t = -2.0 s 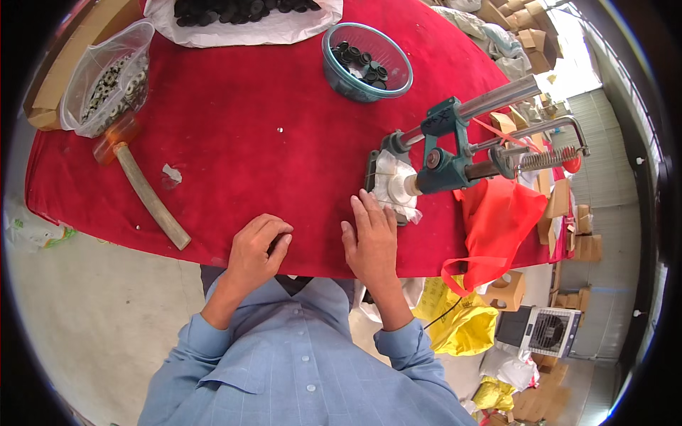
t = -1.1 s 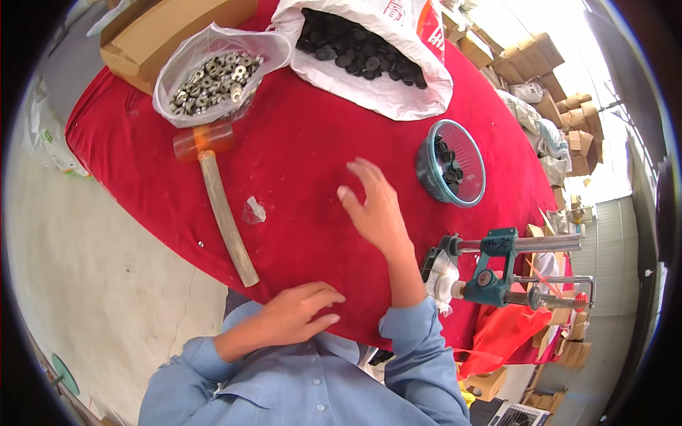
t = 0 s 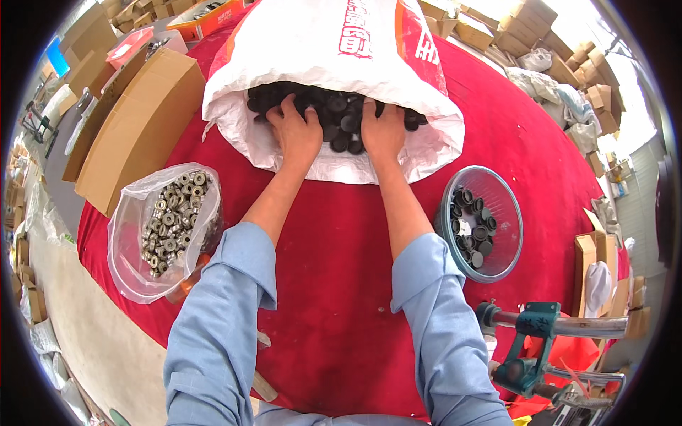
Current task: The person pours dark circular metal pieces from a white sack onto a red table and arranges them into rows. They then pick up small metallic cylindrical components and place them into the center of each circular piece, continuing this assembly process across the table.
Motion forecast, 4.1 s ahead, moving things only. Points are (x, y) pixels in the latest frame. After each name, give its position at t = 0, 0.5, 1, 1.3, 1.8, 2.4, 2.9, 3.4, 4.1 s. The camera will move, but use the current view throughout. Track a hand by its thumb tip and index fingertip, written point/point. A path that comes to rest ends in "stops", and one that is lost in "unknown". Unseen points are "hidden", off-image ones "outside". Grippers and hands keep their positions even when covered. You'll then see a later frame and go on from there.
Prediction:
wooden-handled mallet with orange head: (190, 283) (190, 283) (190, 283) (190, 283) (190, 283) (190, 283) (190, 283) (190, 283) (206, 311)
bunch of black discs: (339, 119) (342, 132) (354, 150) (343, 178) (345, 225) (374, 293) (361, 292) (362, 288) (369, 298)
left hand: (309, 108)/(289, 92) (332, 112)/(330, 95) (339, 123)/(338, 109) (343, 133)/(348, 121) (341, 187)/(346, 175) (369, 276)/(372, 242) (333, 179)/(343, 154) (351, 274)/(357, 235) (231, 345)/(224, 316)
right hand: (370, 100)/(390, 92) (341, 118)/(348, 101) (380, 120)/(386, 116) (354, 135)/(360, 125) (353, 192)/(359, 168) (378, 273)/(388, 238) (309, 299)/(324, 265) (366, 300)/(398, 261) (352, 340)/(369, 308)

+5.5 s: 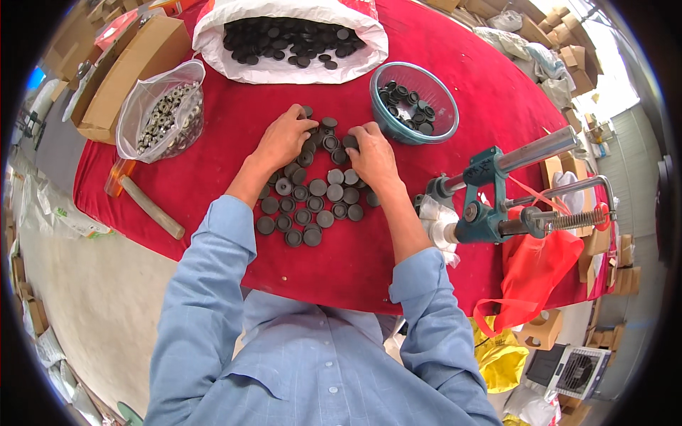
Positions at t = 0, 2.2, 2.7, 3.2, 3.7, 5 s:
left hand: (307, 137)/(314, 124) (276, 140)/(275, 131) (258, 155)/(253, 156) (257, 165)/(251, 153) (267, 159)/(263, 144) (245, 185)/(245, 176)
right hand: (352, 150)/(352, 133) (319, 152)/(322, 146) (294, 161)/(283, 151) (291, 163)/(289, 150) (298, 151)/(298, 141) (300, 160)/(301, 156)

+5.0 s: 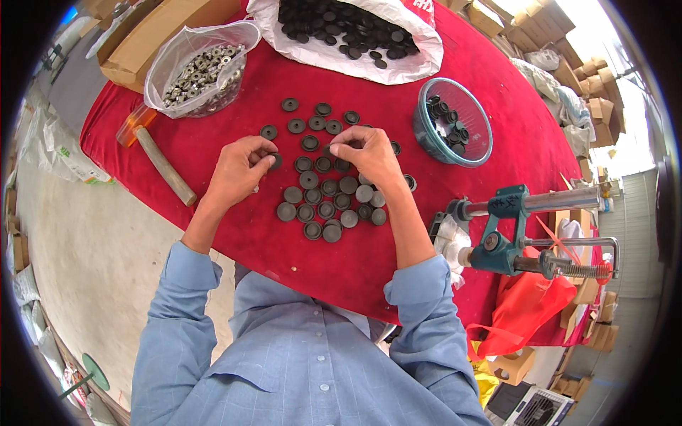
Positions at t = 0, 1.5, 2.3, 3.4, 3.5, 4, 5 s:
left hand: (270, 163)/(272, 153) (276, 172)/(283, 153) (293, 190)/(301, 169) (272, 174)/(271, 160) (244, 178)/(241, 166) (251, 173)/(248, 162) (275, 209)/(276, 191)
right hand: (333, 150)/(335, 146) (342, 191)/(343, 179) (364, 162)/(363, 156) (354, 182)/(363, 172) (356, 178)/(364, 171) (352, 175)/(350, 170) (377, 153)/(381, 139)

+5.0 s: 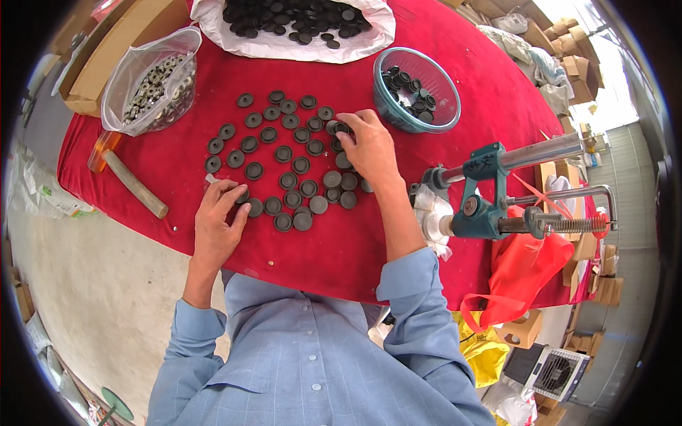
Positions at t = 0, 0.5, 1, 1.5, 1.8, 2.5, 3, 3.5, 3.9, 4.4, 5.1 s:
black round disc: (254, 208) (254, 208) (254, 208) (254, 208) (256, 211) (244, 209) (235, 211) stops
black round disc: (242, 196) (242, 196) (235, 198) (223, 194) stops
black round disc: (303, 222) (303, 222) (303, 222) (303, 222) (303, 222) (303, 222) (303, 222) (301, 221) (305, 241) (303, 249) (303, 249)
left hand: (245, 207)/(243, 189) (240, 207)/(241, 190) (239, 206)/(234, 186) (218, 189)/(215, 180) (258, 219)/(256, 196) (244, 219)/(240, 210) (288, 232)/(288, 217) (296, 235)/(298, 212) (297, 257)/(304, 249) (273, 228)/(276, 214) (267, 223)/(267, 200)
right hand: (341, 134)/(342, 119) (336, 130)/(343, 120) (335, 128)/(332, 120) (345, 160)/(350, 148) (344, 166)/(348, 153) (353, 184)/(361, 175) (362, 224)/(370, 219) (349, 237)/(359, 226) (337, 215)/(346, 207) (321, 219)/(324, 198) (327, 196)/(333, 181)

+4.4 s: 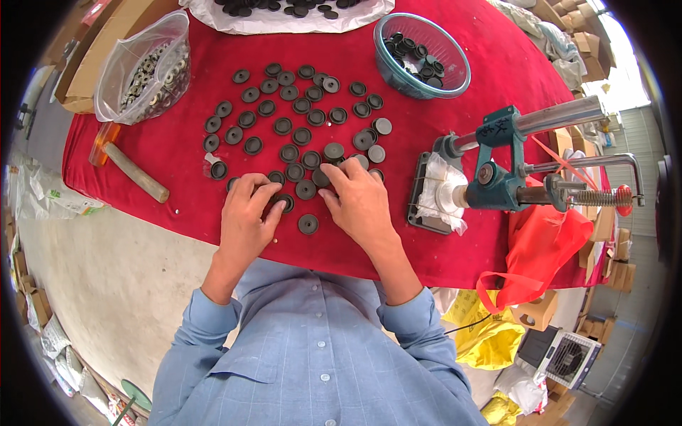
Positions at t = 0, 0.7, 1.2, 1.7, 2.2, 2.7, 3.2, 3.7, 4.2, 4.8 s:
black round disc: (382, 126) (382, 126) (382, 126) (382, 126) (382, 126) (382, 126) (399, 124) hidden hidden hidden
left hand: (276, 204)/(278, 190) (269, 199)/(268, 176) (305, 175)/(303, 153) (324, 163)/(321, 141) (346, 170)/(346, 148) (354, 176)/(360, 156) (298, 165)/(289, 148) (244, 172)/(240, 165) (215, 180)/(212, 171) (215, 181)/(208, 170)
right hand: (326, 193)/(329, 171) (331, 168)/(337, 152) (330, 151)/(335, 143) (342, 128)/(344, 123) (375, 160)/(383, 147) (388, 149)/(395, 142) (388, 129)/(397, 117) (379, 145)/(382, 132) (354, 119)/(349, 104) (351, 106)/(340, 88)

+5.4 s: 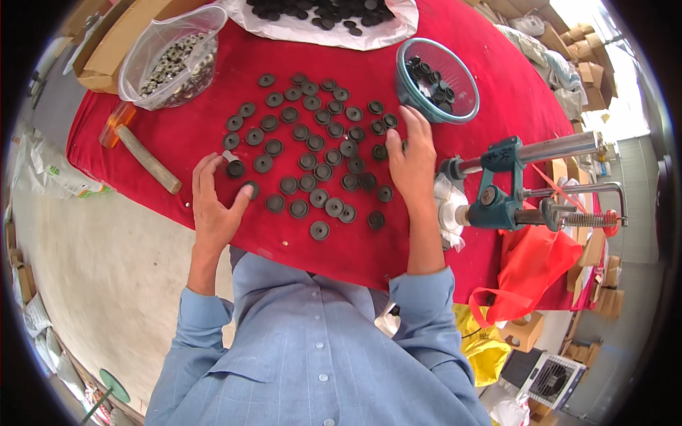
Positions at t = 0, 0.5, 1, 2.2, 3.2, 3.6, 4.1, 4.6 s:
black round disc: (319, 230) (319, 230) (315, 217) (316, 217) stops
left hand: (247, 189)/(223, 156) (325, 242)/(294, 166) (305, 232)/(277, 168) (303, 233)/(306, 210) (264, 245)/(269, 229) (237, 199)/(237, 184) (228, 201)/(231, 187) (229, 199)/(226, 180)
right hand: (387, 137)/(399, 112) (370, 160)/(407, 140) (372, 208)/(398, 176) (333, 228)/(340, 202) (359, 223)/(368, 200) (386, 143)/(395, 128) (407, 145)/(410, 138) (401, 158)/(397, 136)

